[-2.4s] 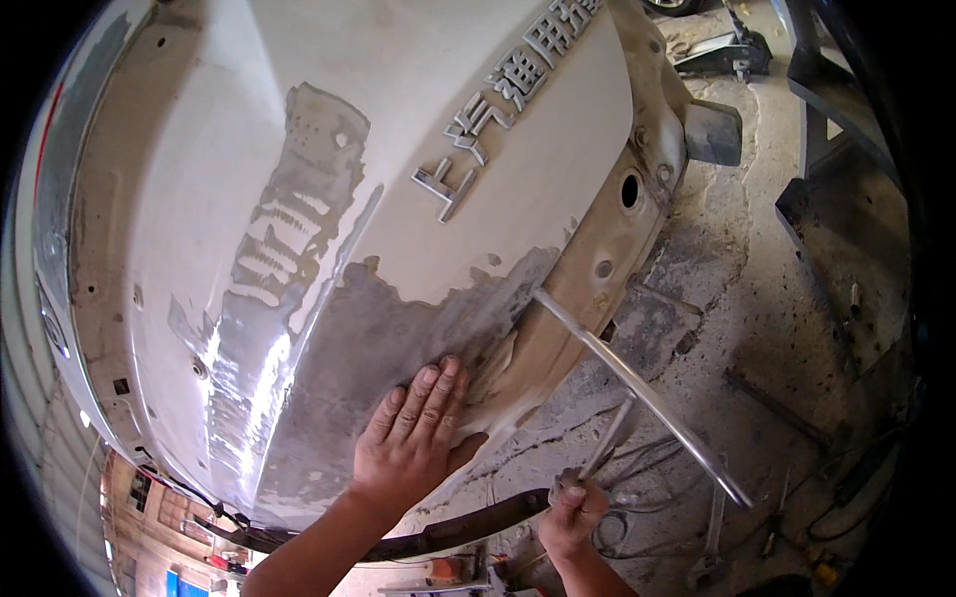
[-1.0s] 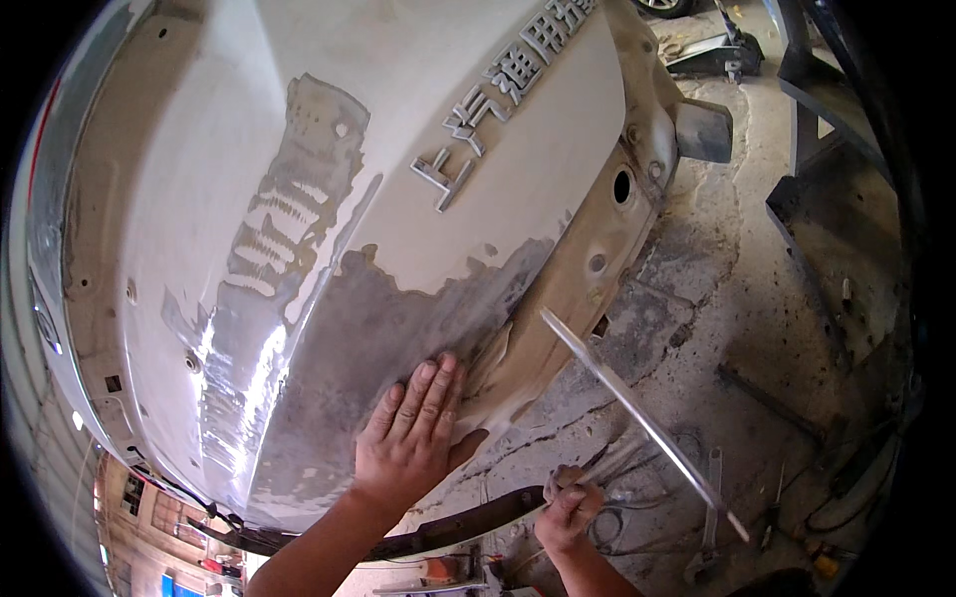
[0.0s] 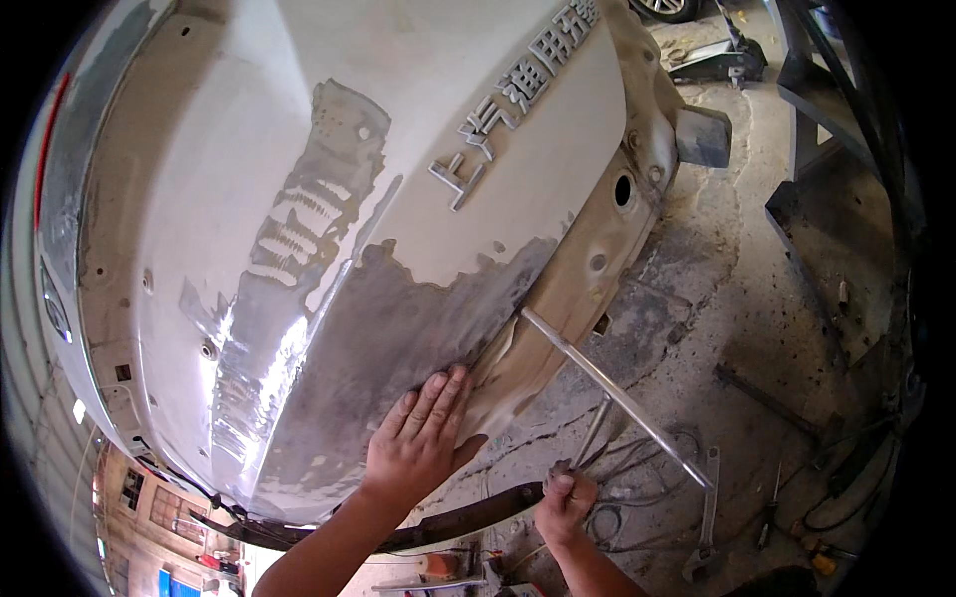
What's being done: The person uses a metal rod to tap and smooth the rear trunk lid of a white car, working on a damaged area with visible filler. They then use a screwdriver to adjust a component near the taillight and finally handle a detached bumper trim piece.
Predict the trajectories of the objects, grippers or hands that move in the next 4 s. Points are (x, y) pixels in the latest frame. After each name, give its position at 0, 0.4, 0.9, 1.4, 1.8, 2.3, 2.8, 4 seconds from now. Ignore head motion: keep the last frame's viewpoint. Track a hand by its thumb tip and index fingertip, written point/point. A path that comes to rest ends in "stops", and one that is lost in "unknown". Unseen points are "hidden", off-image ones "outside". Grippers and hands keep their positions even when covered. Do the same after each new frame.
T-shaped metal rod hammer: (614, 391) (587, 427) (586, 446) (607, 459) (573, 418) (564, 410) (614, 409) (604, 425)
left hand: (483, 437)/(460, 383) (490, 423)/(464, 367) (472, 452)/(439, 401) (473, 454)/(442, 403) (474, 455)/(441, 403) (476, 455)/(442, 402) (476, 455)/(443, 404) (456, 466)/(423, 429)
right hand: (562, 474)/(553, 489) (548, 492)/(546, 506) (551, 496)/(549, 509) (555, 493)/(555, 502) (539, 491)/(542, 494) (550, 483)/(552, 502) (555, 480)/(553, 493) (562, 507)/(554, 514)

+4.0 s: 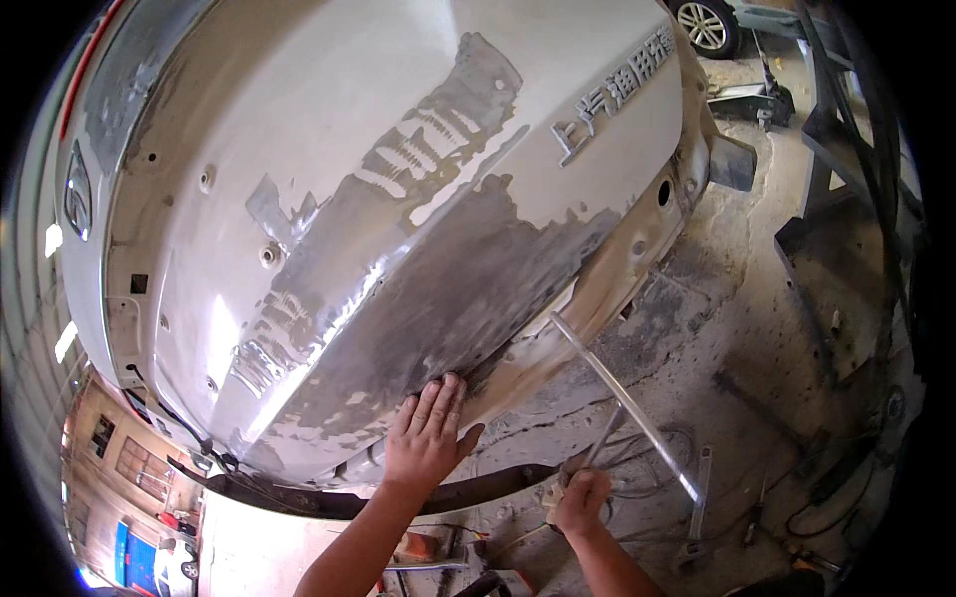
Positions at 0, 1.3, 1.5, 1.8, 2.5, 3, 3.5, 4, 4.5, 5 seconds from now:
T-shaped metal rod hammer: (624, 400) (600, 396) (608, 412) (614, 376) (666, 391) (680, 372) (704, 353) (700, 318) (704, 287) (716, 284)
left hand: (480, 428)/(457, 385) (474, 446)/(420, 405) stops
right hand: (583, 474)/(567, 486) (570, 470)/(569, 484) (569, 475)/(569, 485) (576, 460)/(575, 479) (592, 465)/(585, 480) (596, 456)/(588, 472) (614, 450)/(600, 468) (622, 432)/(607, 460) (628, 419)/(611, 448) (633, 407)/(617, 438)

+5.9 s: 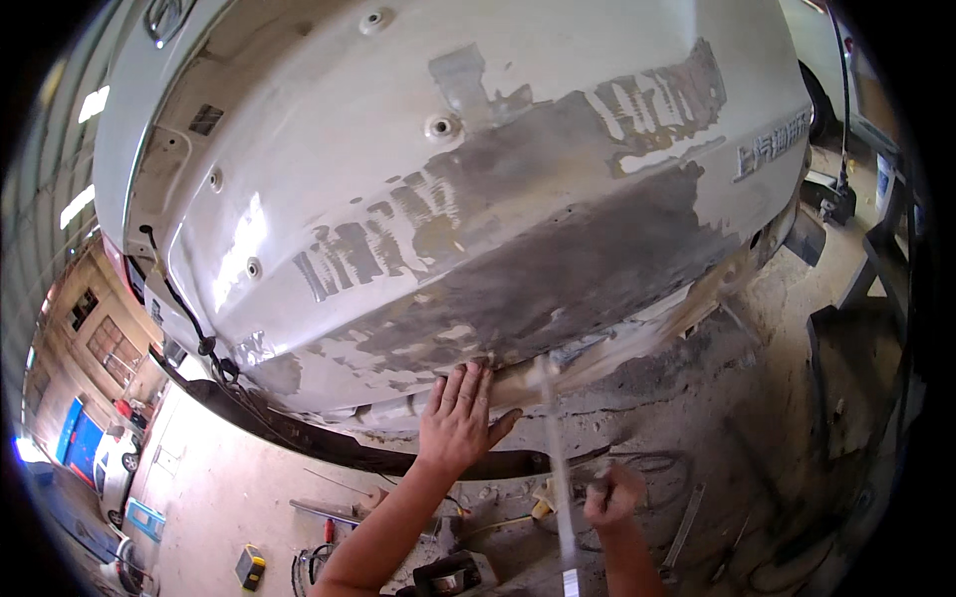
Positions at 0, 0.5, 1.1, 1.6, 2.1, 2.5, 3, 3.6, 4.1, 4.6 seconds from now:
T-shaped metal rod hammer: (560, 478) (403, 549) (530, 474) (525, 463) (530, 449) (523, 479) (503, 487) (497, 477) (485, 483) (507, 471)
left hand: (512, 416)/(477, 370) (517, 404)/(480, 364) (515, 421)/(479, 378) (517, 427)/(489, 388) (514, 423)/(491, 385) (516, 429)/(494, 389) (518, 420)/(493, 383) (515, 422)/(491, 388) (518, 425)/(491, 387) (525, 433)/(490, 384)
right hand: (591, 478)/(600, 483) (558, 473)/(583, 445) (627, 443)/(654, 432) (626, 438)/(653, 424) (623, 426)/(649, 414) (609, 438)/(636, 422) (593, 442)/(631, 422) (587, 437)/(628, 420) (585, 440)/(621, 422) (599, 436)/(642, 417)

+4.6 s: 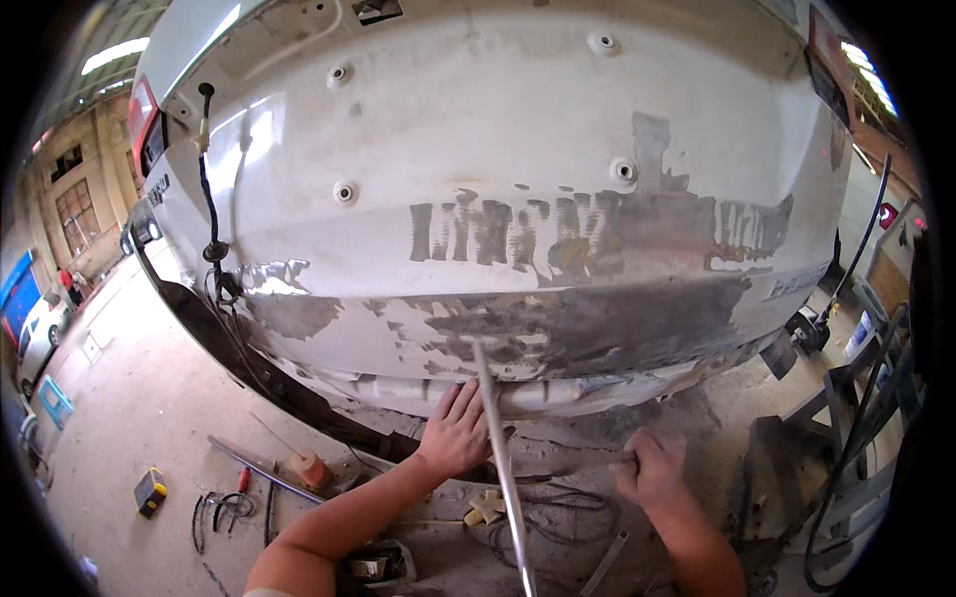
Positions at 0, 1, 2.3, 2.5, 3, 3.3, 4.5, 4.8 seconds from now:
T-shaped metal rod hammer: (505, 475) (539, 435) (518, 461) (511, 483) (538, 532) (541, 487) (547, 444) (521, 473)
left hand: (506, 443)/(490, 389) (505, 431)/(490, 390) (501, 432)/(489, 386) (520, 423)/(494, 362) (546, 415)/(540, 370) (541, 417)/(534, 374) (538, 417)/(539, 376) (548, 418)/(542, 365)
right hand: (603, 460)/(633, 453) (626, 443)/(647, 446) (621, 452)/(647, 452) (619, 469)/(648, 465) (631, 475)/(659, 468) (639, 457)/(660, 456) (638, 453)/(660, 456) (626, 470)/(652, 465)

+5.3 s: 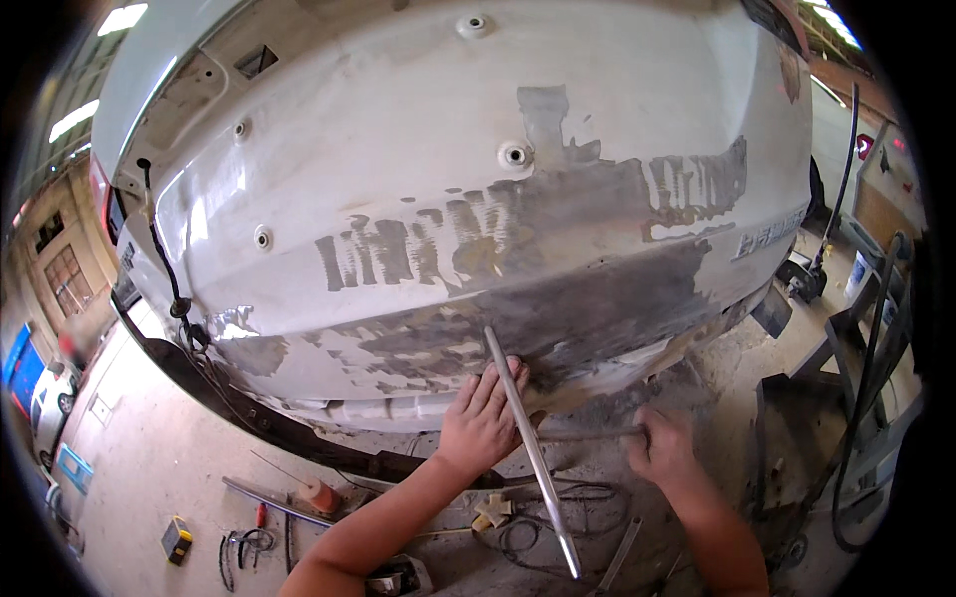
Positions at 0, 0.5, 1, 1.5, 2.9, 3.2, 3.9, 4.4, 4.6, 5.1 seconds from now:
T-shaped metal rod hammer: (529, 436) (504, 468) (518, 528) (518, 472) (561, 442) (553, 479) (546, 440) (601, 417) (562, 454) (528, 456)
left hand: (534, 420)/(515, 372) (540, 418)/(521, 371) (541, 421)/(523, 374) (539, 423)/(522, 376) (534, 422)/(525, 372) (557, 391)/(536, 328) (548, 420)/(538, 368) (542, 431)/(537, 383) (528, 411)/(515, 361) (519, 435)/(510, 391)
right hand: (634, 435)/(644, 436) (608, 452)/(641, 446) (611, 463)/(640, 451) (621, 450)/(646, 447) (637, 446)/(661, 446) (632, 453)/(658, 453) (629, 435)/(655, 439) (658, 433)/(672, 438) (647, 447)/(667, 451) (630, 445)/(655, 443)

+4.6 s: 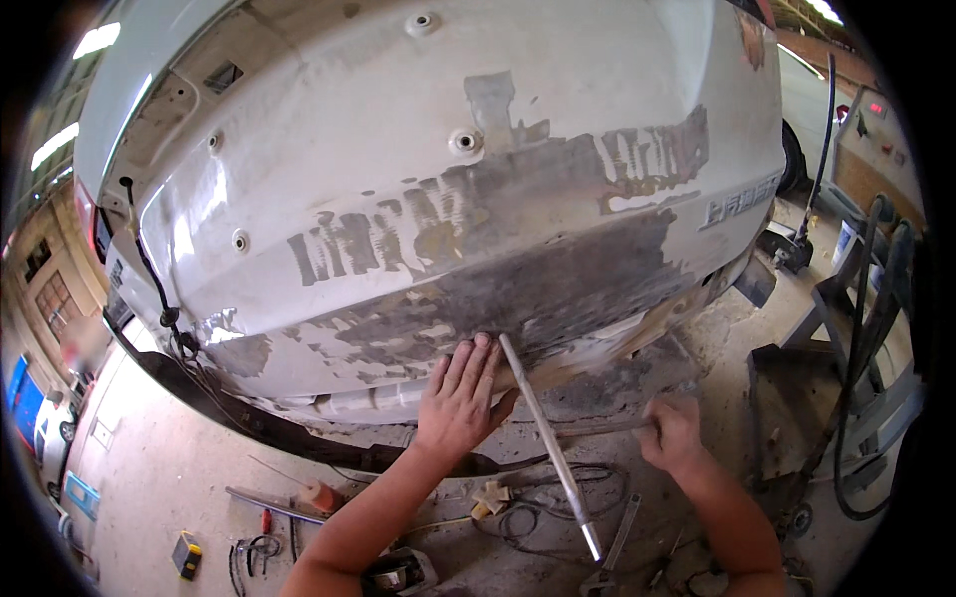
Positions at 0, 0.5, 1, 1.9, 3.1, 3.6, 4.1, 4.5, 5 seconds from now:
T-shaped metal rod hammer: (547, 433) (514, 437) (492, 478) (498, 456) (500, 435) (498, 426) (486, 481) (476, 492) (498, 456)
left hand: (510, 392)/(492, 343) (505, 418)/(492, 374) (509, 418)/(494, 372) (508, 418)/(494, 371) (509, 420)/(494, 373) (507, 425)/(494, 371) (504, 419)/(485, 367) (497, 406)/(470, 364) (472, 408)/(419, 368)
right hand: (632, 421)/(654, 425) (615, 420)/(641, 417) (602, 442)/(633, 431) (627, 429)/(640, 423) (612, 429)/(647, 422) (614, 421)/(649, 416) (610, 442)/(645, 433) (599, 453)/(637, 438) (603, 432)/(637, 418)

